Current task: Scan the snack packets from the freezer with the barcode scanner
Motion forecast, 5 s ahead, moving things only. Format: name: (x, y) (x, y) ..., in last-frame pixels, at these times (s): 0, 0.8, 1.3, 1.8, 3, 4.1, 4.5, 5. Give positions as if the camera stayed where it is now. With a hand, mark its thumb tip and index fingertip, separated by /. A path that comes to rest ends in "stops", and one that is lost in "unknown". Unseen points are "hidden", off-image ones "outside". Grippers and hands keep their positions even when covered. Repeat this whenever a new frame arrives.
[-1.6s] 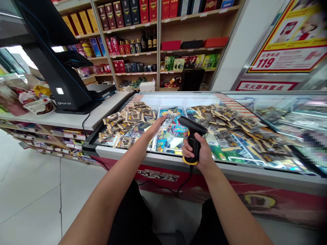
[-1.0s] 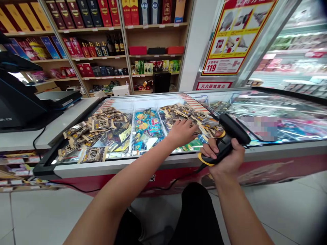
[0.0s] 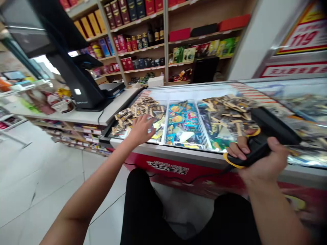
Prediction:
black and yellow barcode scanner: (264, 138) (206, 128) (206, 127) (206, 128) (239, 131) (217, 125) (206, 124) (213, 124)
brown and tan snack packet: hidden (162, 107) (178, 112) (179, 114) (202, 110) (197, 111) hidden hidden
brown and tan snack packet: hidden hidden hidden hidden hidden (167, 103) (180, 107) (184, 109)
left hand: (155, 130)/(156, 122) (158, 103)/(171, 106) (175, 109)/(175, 108) (177, 109)/(178, 109) (199, 111)/(195, 108) (162, 103)/(171, 106) (177, 107)/(182, 113) (180, 110)/(181, 114)
right hand: (265, 137)/(248, 135) (204, 126)/(198, 129) (206, 124)/(197, 129) (207, 125)/(198, 130) (243, 126)/(231, 129) (218, 119)/(210, 123) (205, 120)/(197, 125) (213, 120)/(205, 125)

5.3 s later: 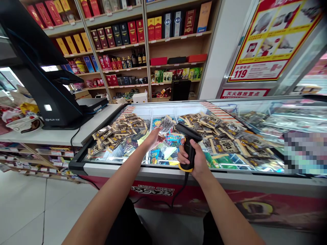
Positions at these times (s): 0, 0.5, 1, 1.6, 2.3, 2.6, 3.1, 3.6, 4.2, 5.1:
black and yellow barcode scanner: (189, 143) (213, 146) (211, 146) (205, 144) (188, 145) (182, 146) (184, 145) (201, 144) (209, 146) (199, 143)
brown and tan snack packet: (166, 125) (178, 115) (188, 125) hidden hidden hidden hidden hidden hidden hidden
brown and tan snack packet: hidden hidden hidden hidden (163, 121) (163, 124) (165, 125) (166, 120) (192, 122) hidden
left hand: (162, 126)/(165, 130) (177, 118)/(176, 116) (193, 125)/(186, 123) (135, 125)/(134, 121) (161, 125)/(159, 123) (163, 128)/(160, 124) (162, 129)/(161, 125) (164, 122)/(165, 118) (193, 127)/(194, 122) (146, 121)/(149, 120)
right hand: (189, 140)/(184, 144) (216, 142)/(207, 145) (214, 142)/(206, 145) (206, 141)/(201, 142) (189, 143)/(182, 145) (181, 143)/(175, 146) (183, 142)/(178, 146) (203, 142)/(194, 144) (213, 142)/(204, 144) (200, 141)/(194, 143)

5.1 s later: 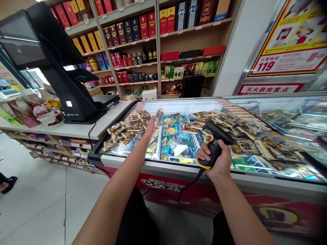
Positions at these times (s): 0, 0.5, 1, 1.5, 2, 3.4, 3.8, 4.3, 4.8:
black and yellow barcode scanner: (215, 142) (186, 136) (179, 134) (224, 124) (253, 129) (190, 126) (186, 123) stops
brown and tan snack packet: (159, 118) (164, 120) (163, 121) (185, 118) (210, 114) hidden hidden hidden hidden
brown and tan snack packet: hidden hidden hidden hidden hidden (157, 113) (163, 116) (166, 117) (167, 117)
right hand: (217, 140)/(209, 142) (183, 131)/(179, 136) (175, 127)/(174, 135) (227, 118)/(216, 122) (271, 133)/(253, 134) (190, 120)/(186, 127) (185, 117)/(181, 123) (185, 119)/(186, 131) (185, 118)/(183, 126)

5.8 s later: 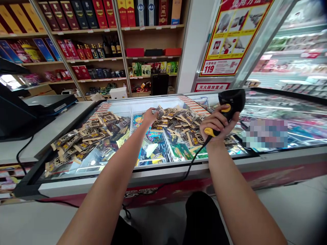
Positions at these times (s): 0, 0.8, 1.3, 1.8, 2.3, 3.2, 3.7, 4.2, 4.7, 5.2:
black and yellow barcode scanner: (227, 111) (188, 108) (175, 113) (156, 126) (158, 127) (195, 112) (200, 109) (175, 115) (147, 121) (148, 127)
brown and tan snack packet: hidden hidden (111, 109) (128, 116) (131, 119) (156, 115) hidden hidden hidden hidden
left hand: (157, 112)/(155, 110) (110, 123)/(109, 116) (108, 115)/(112, 117) (132, 124)/(128, 125) (132, 126)/(128, 128) (156, 117)/(154, 114) (116, 122)/(114, 119) (122, 115)/(128, 118) (124, 117)/(125, 117) (127, 119)/(125, 117)
right hand: (237, 113)/(233, 106) (194, 107)/(186, 107) (175, 109)/(170, 114) (155, 121)/(158, 132) (157, 121)/(154, 129) (201, 105)/(194, 111) (203, 114)/(197, 112) (176, 110)/(171, 115) (145, 112)/(143, 121) (142, 121)/(144, 128)

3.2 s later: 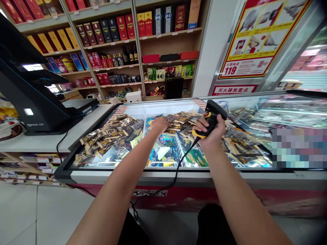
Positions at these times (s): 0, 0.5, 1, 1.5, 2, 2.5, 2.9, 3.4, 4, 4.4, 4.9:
black and yellow barcode scanner: (211, 118) (218, 115) (190, 120) (161, 124) (161, 130) (176, 119) (214, 110) (207, 111) (187, 115) (186, 116) (185, 117)
brown and tan snack packet: hidden hidden (145, 114) (141, 117) (141, 117) (145, 116) (160, 118) (158, 122) hidden hidden hidden
left hand: (170, 121)/(167, 118) (131, 124)/(130, 121) (138, 118)/(143, 121) (139, 120)/(140, 120) (142, 122)/(140, 119) (146, 121)/(144, 118) (158, 121)/(158, 123) (158, 125)/(153, 124) (119, 134)/(112, 128) (119, 133)/(117, 131) (115, 119)/(120, 121)
right hand: (218, 111)/(211, 116) (220, 120)/(214, 118) (190, 116)/(185, 120) (160, 116)/(157, 125) (156, 125)/(158, 131) (177, 113)/(171, 118) (226, 115)/(217, 111) (219, 111)/(209, 109) (188, 114)/(184, 115) unknown

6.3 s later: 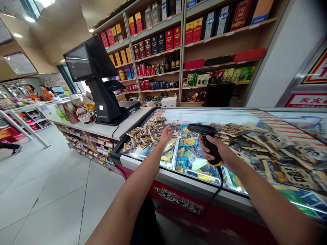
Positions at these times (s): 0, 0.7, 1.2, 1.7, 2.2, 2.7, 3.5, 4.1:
black and yellow barcode scanner: (206, 140) (268, 128) (261, 128) (248, 128) (215, 138) (205, 143) (246, 129) (258, 127)
brown and tan snack packet: (176, 129) (210, 125) (207, 132) hidden hidden hidden hidden hidden
brown and tan snack packet: hidden hidden hidden hidden (179, 125) (174, 126) (186, 122) hidden
left hand: (174, 131)/(171, 125) (209, 123)/(205, 118) (205, 133)/(203, 129) (161, 139)/(161, 134) (181, 126)/(181, 124) (174, 124)/(177, 124) (186, 124)/(186, 120) (220, 128)/(215, 123)
right hand: (204, 136)/(201, 141) (288, 131)/(270, 126) (276, 129)/(261, 124) (261, 128)/(245, 124) (213, 132)/(211, 140) (203, 137)/(202, 145) (253, 124)/(241, 127) (273, 127)/(255, 124)

